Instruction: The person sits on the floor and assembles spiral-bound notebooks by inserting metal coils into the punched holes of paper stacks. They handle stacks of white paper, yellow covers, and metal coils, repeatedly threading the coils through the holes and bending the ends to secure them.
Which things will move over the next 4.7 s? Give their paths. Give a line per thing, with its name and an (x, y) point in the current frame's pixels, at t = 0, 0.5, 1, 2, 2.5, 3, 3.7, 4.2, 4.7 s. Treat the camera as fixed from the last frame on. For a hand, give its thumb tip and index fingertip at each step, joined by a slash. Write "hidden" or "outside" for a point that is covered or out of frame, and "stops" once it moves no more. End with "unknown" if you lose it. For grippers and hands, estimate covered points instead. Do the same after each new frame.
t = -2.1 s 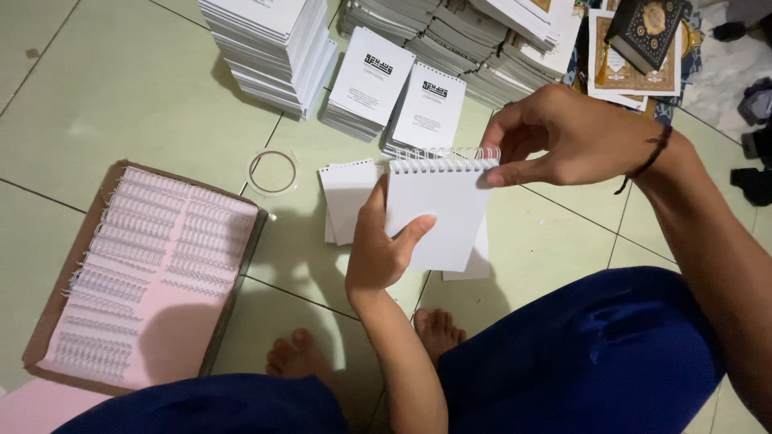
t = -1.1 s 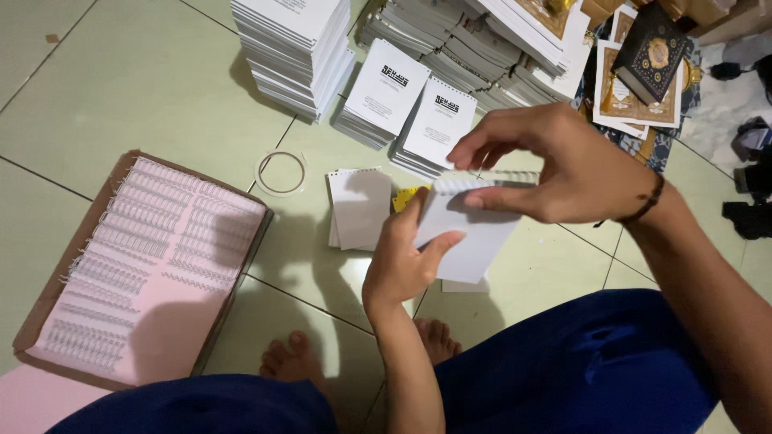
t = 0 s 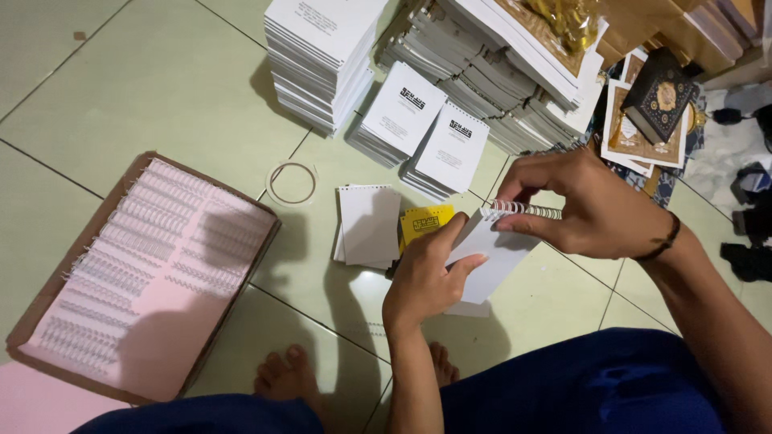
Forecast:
white punched notebook: (489, 254) (491, 247) (477, 274) (501, 291) (516, 306) (523, 300) (513, 297) (510, 294) (507, 293)
white metal binding coil: (521, 210) (519, 209) (499, 278) (530, 341) (548, 372) (539, 335) (534, 336) (530, 326) (529, 325)
left hand: (482, 255)/(468, 234) (479, 247)/(473, 223) (460, 262)/(488, 256) (441, 297)/(517, 287) (435, 320)/(535, 309) (477, 296)/(539, 296) (450, 312)/(529, 294) (441, 316)/(517, 291) (429, 322)/(511, 296)
right hand: (497, 231)/(500, 211) (499, 232)/(493, 204) (497, 289)/(508, 274) (552, 326)/(530, 299) (575, 376)/(563, 351) (558, 318)/(568, 320) (572, 310)/(606, 327) (573, 303)/(595, 310) (578, 310)/(590, 303)

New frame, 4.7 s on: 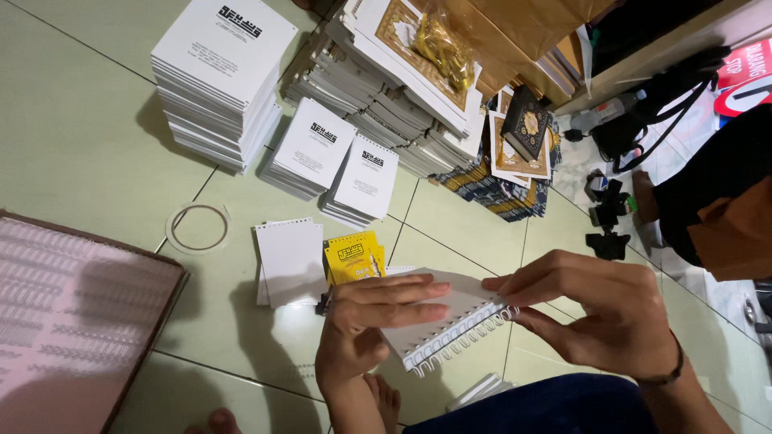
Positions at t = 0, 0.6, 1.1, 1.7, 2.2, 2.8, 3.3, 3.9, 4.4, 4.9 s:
white punched notebook: (444, 313) (445, 315) (454, 321) (475, 306) (450, 315) (444, 309) (443, 299) (451, 300) (419, 267) (452, 275)
white metal binding coil: (466, 339) (468, 339) (462, 368) (474, 345) (483, 328) (458, 324) (458, 313) (458, 317) (411, 253) (397, 266)
left hand: (380, 355)/(447, 314) (402, 331)/(447, 314) (426, 326)/(478, 320) (461, 300)/(490, 300) (411, 337)/(467, 303) (434, 308)/(452, 292) (410, 316)/(437, 284) (407, 319)/(440, 288) (419, 283)/(404, 257) (405, 275)/(401, 266)
right hand: (502, 317)/(510, 310) (505, 306)/(520, 313) (461, 352)/(473, 356) (453, 354)/(474, 358) (494, 348)/(490, 309) (475, 332)/(484, 310) (496, 312)/(494, 290) (473, 325)/(469, 284) (451, 292)/(437, 274) (480, 262)/(467, 259)

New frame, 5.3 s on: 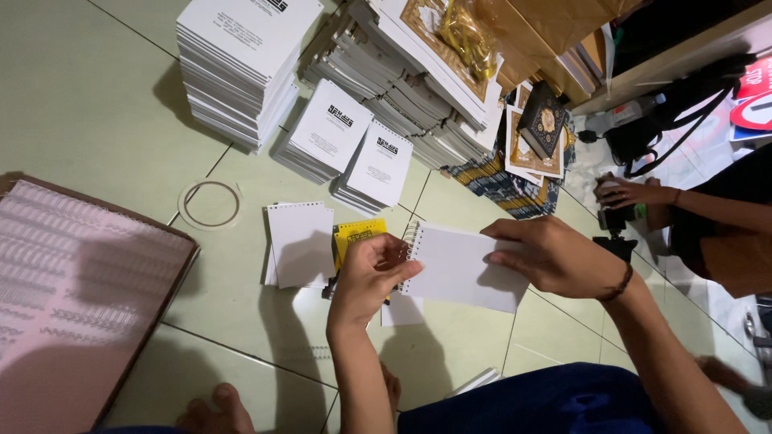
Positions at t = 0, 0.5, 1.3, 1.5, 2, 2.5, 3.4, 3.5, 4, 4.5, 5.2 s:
white punched notebook: (467, 266) (466, 272) (509, 272) (514, 265) (516, 256) (516, 276) (568, 419) (555, 424) (542, 425) hidden hidden
white metal binding coil: (410, 256) (410, 265) (452, 262) (460, 253) (463, 233) (466, 244) (593, 391) (576, 398) hidden hidden hidden
left hand: (423, 263)/(412, 258) (423, 248)/(413, 246) (461, 265)/(452, 260) (467, 257)/(451, 245) (461, 256)/(455, 246) (476, 245)/(466, 249) (551, 417)/(552, 404) outside/(549, 405) outside/(531, 397) (449, 290)/(453, 278) (360, 269)/(364, 264)
right hand: (490, 252)/(483, 253) (491, 255)/(480, 258) (529, 255)/(518, 251) (536, 252)/(522, 237) (540, 249)/(530, 237) (538, 275)/(532, 251) (644, 421)/(681, 414) (642, 420)/(675, 415) (574, 389)/(595, 375) (465, 292)/(471, 272) (373, 198)/(362, 177)

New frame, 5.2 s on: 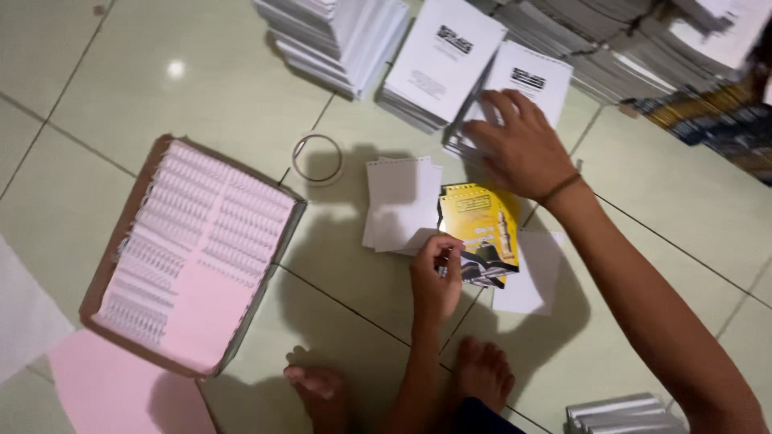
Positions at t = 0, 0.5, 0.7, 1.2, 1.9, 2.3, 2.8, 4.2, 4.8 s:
stack of printed white pages: (521, 102) (531, 106) (532, 108) (548, 168) (506, 247) (508, 264) (508, 258) (493, 253) (534, 260)
left hand: (455, 252)/(460, 247) (440, 251)/(444, 248) (439, 250)/(443, 246) (464, 259)/(473, 231) (499, 265)/(490, 232) (496, 262)/(495, 252) (490, 280)/(485, 239) (474, 248)/(464, 248) (523, 278)/(513, 243)
right hand: (485, 160)/(470, 132) (501, 160)/(502, 114) (498, 161)/(504, 118) (559, 213)/(561, 176) (498, 265)/(514, 245) (490, 268)/(519, 262) (500, 267)/(526, 255) (497, 252)/(517, 246) (552, 276)/(582, 258)

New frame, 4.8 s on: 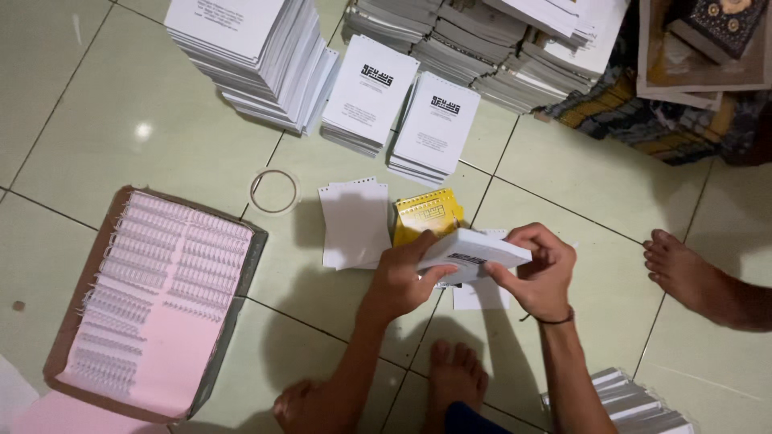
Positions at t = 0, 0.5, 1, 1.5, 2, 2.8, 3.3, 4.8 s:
stack of printed white pages: (474, 253) (458, 259) (393, 235) (359, 251) (336, 267) (283, 276) (283, 273) (451, 247)
yellow printed cover: (428, 221) (428, 221) (428, 221) (437, 239) (405, 250) (293, 277) (293, 275) hidden
blank white punched sheet: (357, 224) (357, 224) (357, 224) (357, 224) (357, 224) (357, 224) (336, 231) hidden
left hand: (460, 268)/(446, 238) (440, 253)/(441, 248) (414, 249)/(361, 221) (371, 263)/(341, 238) (342, 265)/(328, 246) (291, 275)/(269, 271) (289, 273)/(268, 267) (436, 231)/(433, 226)
right hand: (488, 264)/(510, 244) (451, 260)/(466, 252) (455, 245)/(479, 230) (460, 255)/(468, 263) (423, 265)/(429, 278) (365, 247)/(386, 225) (370, 241)/(383, 230) (439, 255)/(458, 244)

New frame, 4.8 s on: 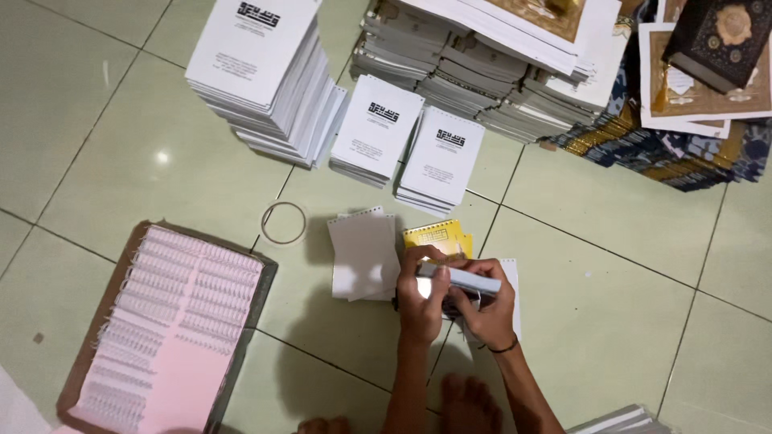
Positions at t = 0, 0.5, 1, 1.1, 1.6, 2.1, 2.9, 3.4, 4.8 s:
stack of printed white pages: (458, 280) (460, 276) (452, 283) (457, 281) (463, 274) (480, 269) (462, 265) (478, 268) (360, 265)
blank white punched sheet: hidden hidden hidden hidden hidden hidden hidden (482, 269) (357, 270)
left hand: (443, 266)/(440, 259) (459, 267)/(445, 260) (433, 287)/(423, 273) (431, 282)/(418, 272) (439, 274)/(429, 270) (448, 276)/(469, 265) (449, 278)/(424, 243) (475, 271)/(445, 231) (369, 273)/(338, 241)
right hand: (447, 286)/(466, 276) (453, 288)/(465, 276) (489, 292)/(514, 280) (488, 290)/(515, 277) (471, 280)/(483, 271) (473, 277)/(483, 265) (464, 277)/(479, 269) (483, 268)/(495, 250) (377, 367)/(375, 354)

